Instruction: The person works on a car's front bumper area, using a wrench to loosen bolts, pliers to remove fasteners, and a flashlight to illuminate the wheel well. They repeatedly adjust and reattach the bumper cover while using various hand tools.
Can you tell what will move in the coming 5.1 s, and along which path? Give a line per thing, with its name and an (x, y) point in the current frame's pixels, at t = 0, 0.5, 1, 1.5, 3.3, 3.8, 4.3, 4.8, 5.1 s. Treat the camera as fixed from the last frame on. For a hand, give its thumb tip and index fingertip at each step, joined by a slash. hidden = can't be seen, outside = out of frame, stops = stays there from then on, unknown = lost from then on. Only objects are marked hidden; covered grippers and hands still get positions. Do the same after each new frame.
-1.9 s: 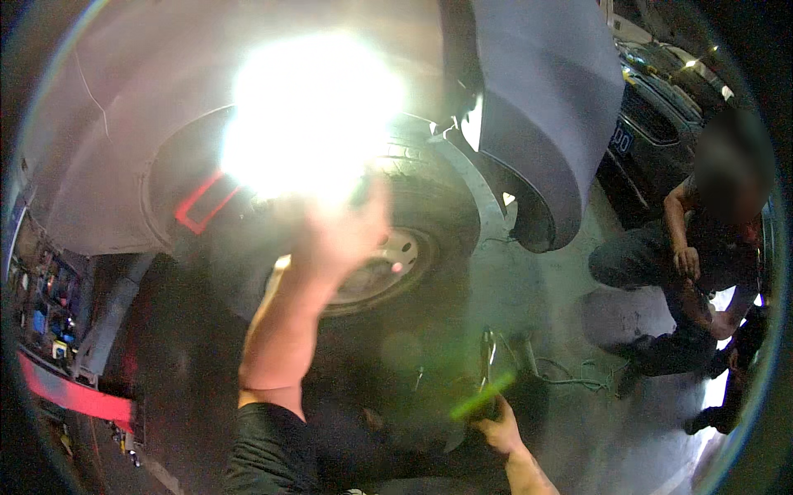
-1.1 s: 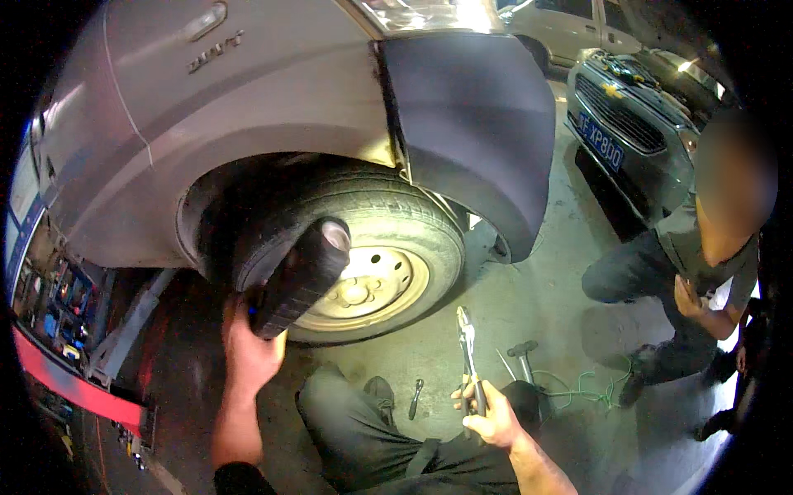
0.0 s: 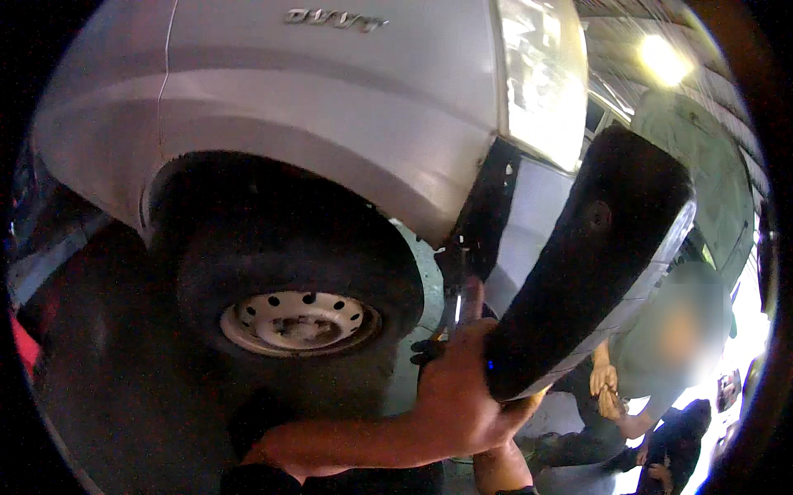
black and red LED work light: (585, 272) (465, 257) (437, 250) (389, 302) (446, 273) (435, 274) (423, 279) (397, 272) (404, 260)
pliers with black and yellow handles: (454, 324) hidden hidden hidden (441, 339) (444, 338) (434, 336) (441, 341) (445, 340)
left hand: (537, 395)/(510, 322) (482, 419)/(459, 342) (446, 377)/(419, 285) (458, 402)/(471, 363) (453, 384)/(437, 345) (431, 380)/(428, 329) (426, 369)/(440, 327) (426, 371)/(430, 300) (427, 382)/(434, 306)
right hand: (428, 403)/(433, 361) (418, 397)/(428, 356) (418, 393)/(427, 356) (451, 375)/(439, 346) (427, 405)/(427, 351) (434, 411)/(436, 355) (422, 404)/(432, 346) (429, 416)/(438, 349) (431, 417)/(439, 353)

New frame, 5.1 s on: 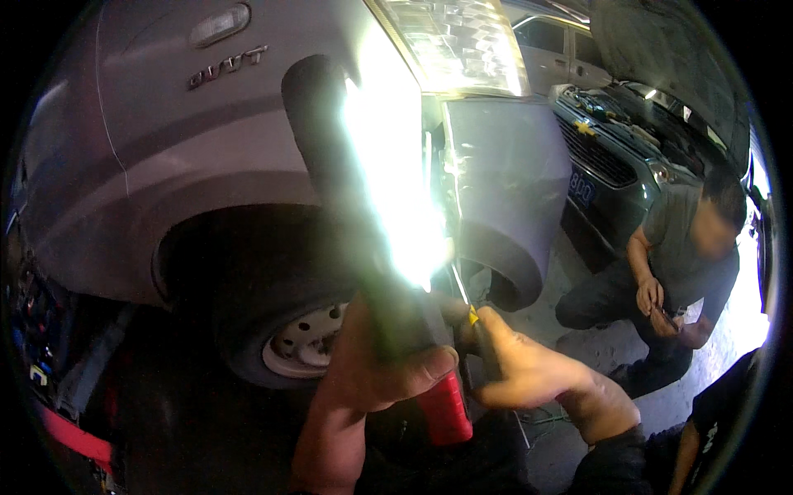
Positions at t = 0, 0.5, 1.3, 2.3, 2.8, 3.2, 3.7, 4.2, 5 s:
black and red LED work light: (382, 254) (387, 255) (402, 249) (367, 258) (352, 259) (291, 323) (293, 234) (283, 232) (310, 241)
pliers with black and yellow handles: (470, 309) (457, 311) (449, 302) (462, 292) (464, 286) (464, 281) (471, 275) (474, 276) (501, 290)
small silver wrench: hidden hidden hidden hidden hidden (409, 220) (409, 220) (409, 220) (442, 215)
left hand: (447, 362)/(439, 283) (441, 364)/(424, 263) (445, 365)/(435, 265) (401, 354)/(394, 297) (346, 355)/(331, 293) (286, 343)/(282, 332) (278, 253)/(264, 241) (266, 247)/(256, 217) (458, 223)/(452, 209)
right hand: (478, 389)/(468, 323) (460, 383)/(459, 327) (445, 364)/(443, 302) (437, 343)/(468, 290) (452, 350)/(449, 300) (455, 350)/(449, 298) (463, 348)/(455, 297) (462, 352)/(457, 296) (474, 366)/(476, 303)

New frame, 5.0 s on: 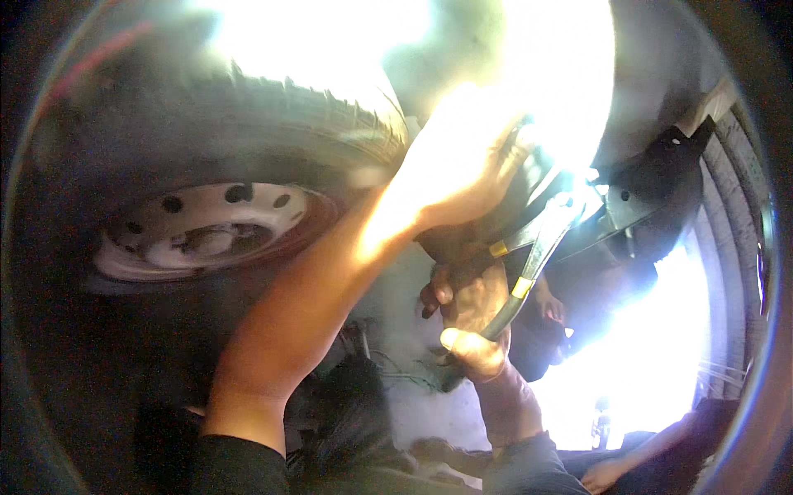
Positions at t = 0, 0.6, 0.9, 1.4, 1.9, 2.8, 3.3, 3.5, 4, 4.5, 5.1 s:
pliers with black and yellow handles: (527, 254) (534, 243) (533, 255) (528, 282) (512, 325) (484, 353) (448, 371) (434, 388) (394, 380) (382, 397) (400, 413)
small silver wrench: (547, 120) (569, 140) (565, 133) (571, 136) (563, 154) (604, 155) (600, 152) (593, 130) (523, 136) (503, 144) (517, 154)
left hand: (529, 139)/(524, 117) (548, 137)/(521, 133) (547, 133)/(521, 132) (556, 140)/(528, 138) (561, 170)/(528, 183) (577, 127)/(556, 143) (575, 117)/(551, 131) (556, 85)/(540, 96) (503, 109)/(493, 142) (488, 130)/(485, 139) (513, 134)/(513, 128)
right hand: (448, 342)/(462, 247) (468, 313)/(483, 242) (470, 326)/(483, 244) (472, 350)/(492, 272) (460, 374)/(481, 318) (456, 406)/(458, 373) (425, 419)/(427, 393) (411, 434)/(414, 409) (372, 424)/(382, 391) (365, 425)/(372, 404) (385, 431)/(382, 421)

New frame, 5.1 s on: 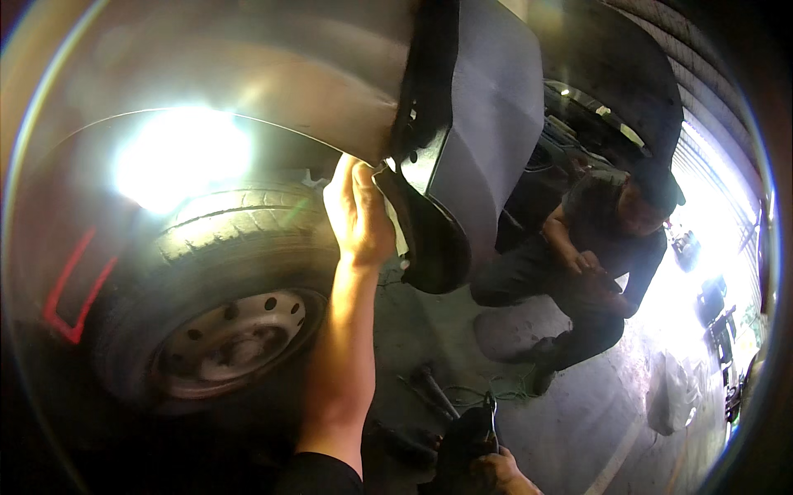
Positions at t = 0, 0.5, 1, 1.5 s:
small silver wrench: (375, 176) (389, 175) (399, 170) (384, 159)
left hand: (359, 164)/(380, 151) (377, 178)/(385, 200) (381, 162)/(401, 172) (379, 163)/(372, 194)

